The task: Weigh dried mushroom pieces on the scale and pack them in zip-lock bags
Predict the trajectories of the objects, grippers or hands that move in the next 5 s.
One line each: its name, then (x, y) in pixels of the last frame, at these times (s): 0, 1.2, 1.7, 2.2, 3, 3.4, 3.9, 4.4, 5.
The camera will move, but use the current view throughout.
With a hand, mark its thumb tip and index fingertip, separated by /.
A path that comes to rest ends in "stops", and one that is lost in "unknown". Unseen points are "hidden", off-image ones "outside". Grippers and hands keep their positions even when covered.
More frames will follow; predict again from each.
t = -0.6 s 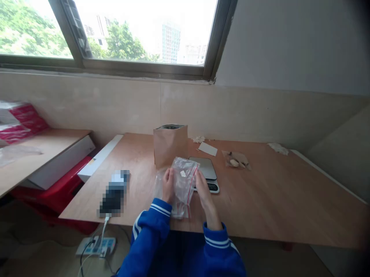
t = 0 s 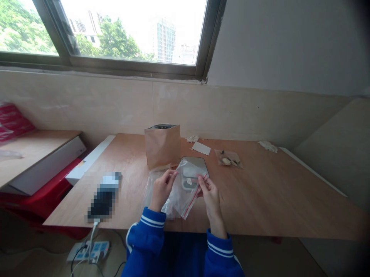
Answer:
clear zip-lock bag with red seal: (185, 189) (156, 196) stops
clear zip-lock bag with red seal: (229, 159) (230, 159) (223, 161) (192, 220) (181, 210) (178, 206) (175, 204) (170, 184) (179, 178)
handful of dried mushroom pieces: (227, 161) hidden (224, 162) (192, 205) (182, 198) (178, 195) (176, 194) hidden hidden
left hand: (176, 175)/(177, 176) (157, 191)/(157, 186) (157, 183)/(150, 171) (175, 194)/(182, 186) (170, 186)/(182, 179) (166, 185)/(178, 178) (168, 184)/(174, 179) (164, 175)/(162, 163) (183, 182)/(178, 186)
right hand: (199, 177)/(196, 176) (220, 164)/(223, 157) (229, 157)/(226, 156) (191, 183)/(187, 183) (187, 179)/(182, 178) (185, 177)/(177, 178) (184, 178)/(178, 176) (165, 192)/(166, 188) (185, 182)/(184, 185)

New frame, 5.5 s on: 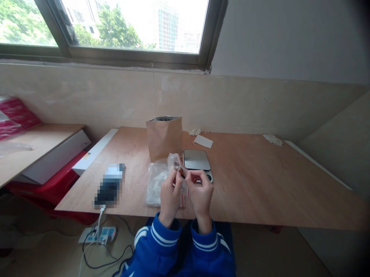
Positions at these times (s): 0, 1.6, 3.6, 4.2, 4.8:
clear zip-lock bag with red seal: (177, 171) (169, 172) hidden hidden (166, 165)
handful of dried mushroom pieces: hidden (167, 165) (158, 114) (162, 117) (167, 119)
left hand: (178, 174)/(179, 184) (163, 166)/(166, 163) unknown
right hand: (192, 172)/(192, 176) (162, 170)/(163, 166) (153, 116)/(154, 112) (166, 117)/(165, 119) (174, 153)/(168, 158)

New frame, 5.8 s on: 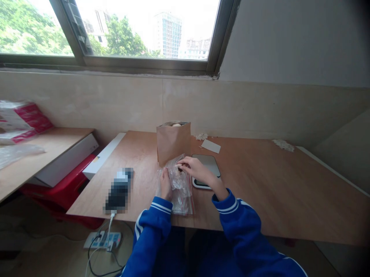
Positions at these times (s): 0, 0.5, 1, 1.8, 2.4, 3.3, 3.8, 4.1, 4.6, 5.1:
clear zip-lock bag with red seal: (178, 177) (180, 176) (183, 177) (190, 180) (183, 174) (177, 190) stops
small dark dried mushroom piece: (180, 168) (180, 118) hidden hidden hidden hidden hidden hidden hidden hidden
right hand: (180, 166)/(177, 167) (182, 117)/(179, 115) (186, 129)/(181, 125) (199, 162)/(192, 166) (192, 184)/(193, 175) (222, 189)/(213, 184) (242, 177)/(238, 171) (243, 177)/(238, 174) stops

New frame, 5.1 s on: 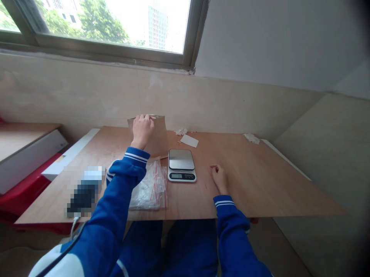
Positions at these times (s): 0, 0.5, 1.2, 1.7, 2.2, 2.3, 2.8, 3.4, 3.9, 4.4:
small bunch of dried mushroom slices: hidden hidden (170, 117) (180, 156) stops
left hand: (150, 119)/(152, 120) (158, 124)/(151, 126) (170, 120)/(168, 120) (179, 154)/(178, 152) (149, 118)/(152, 118) (150, 122)/(153, 123) (156, 138)/(157, 137) (157, 138)/(157, 139) (159, 133)/(158, 134) unknown

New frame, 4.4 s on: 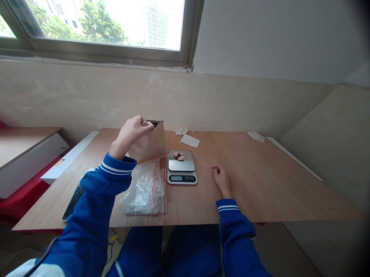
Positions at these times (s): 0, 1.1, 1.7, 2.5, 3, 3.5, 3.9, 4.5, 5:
round dried mushroom piece: hidden hidden hidden hidden hidden hidden (147, 126) (176, 160) (179, 161)

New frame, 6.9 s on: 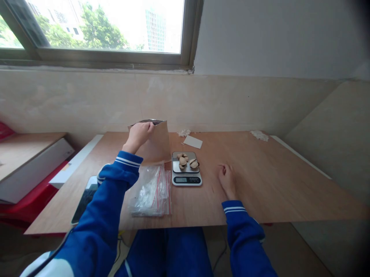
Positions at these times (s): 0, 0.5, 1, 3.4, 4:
brown kraft paper pouch: (152, 142) (153, 147) (154, 151) (152, 152) (151, 138)
round dried mushroom piece: (183, 163) (183, 163) (181, 163) (214, 165) hidden
brown dried mushroom slice: hidden hidden hidden (155, 145) (178, 162)
right hand: (223, 169)/(218, 166) (195, 170)/(191, 166) (182, 169)/(177, 164) (214, 168)/(213, 164) (208, 166)/(207, 159)

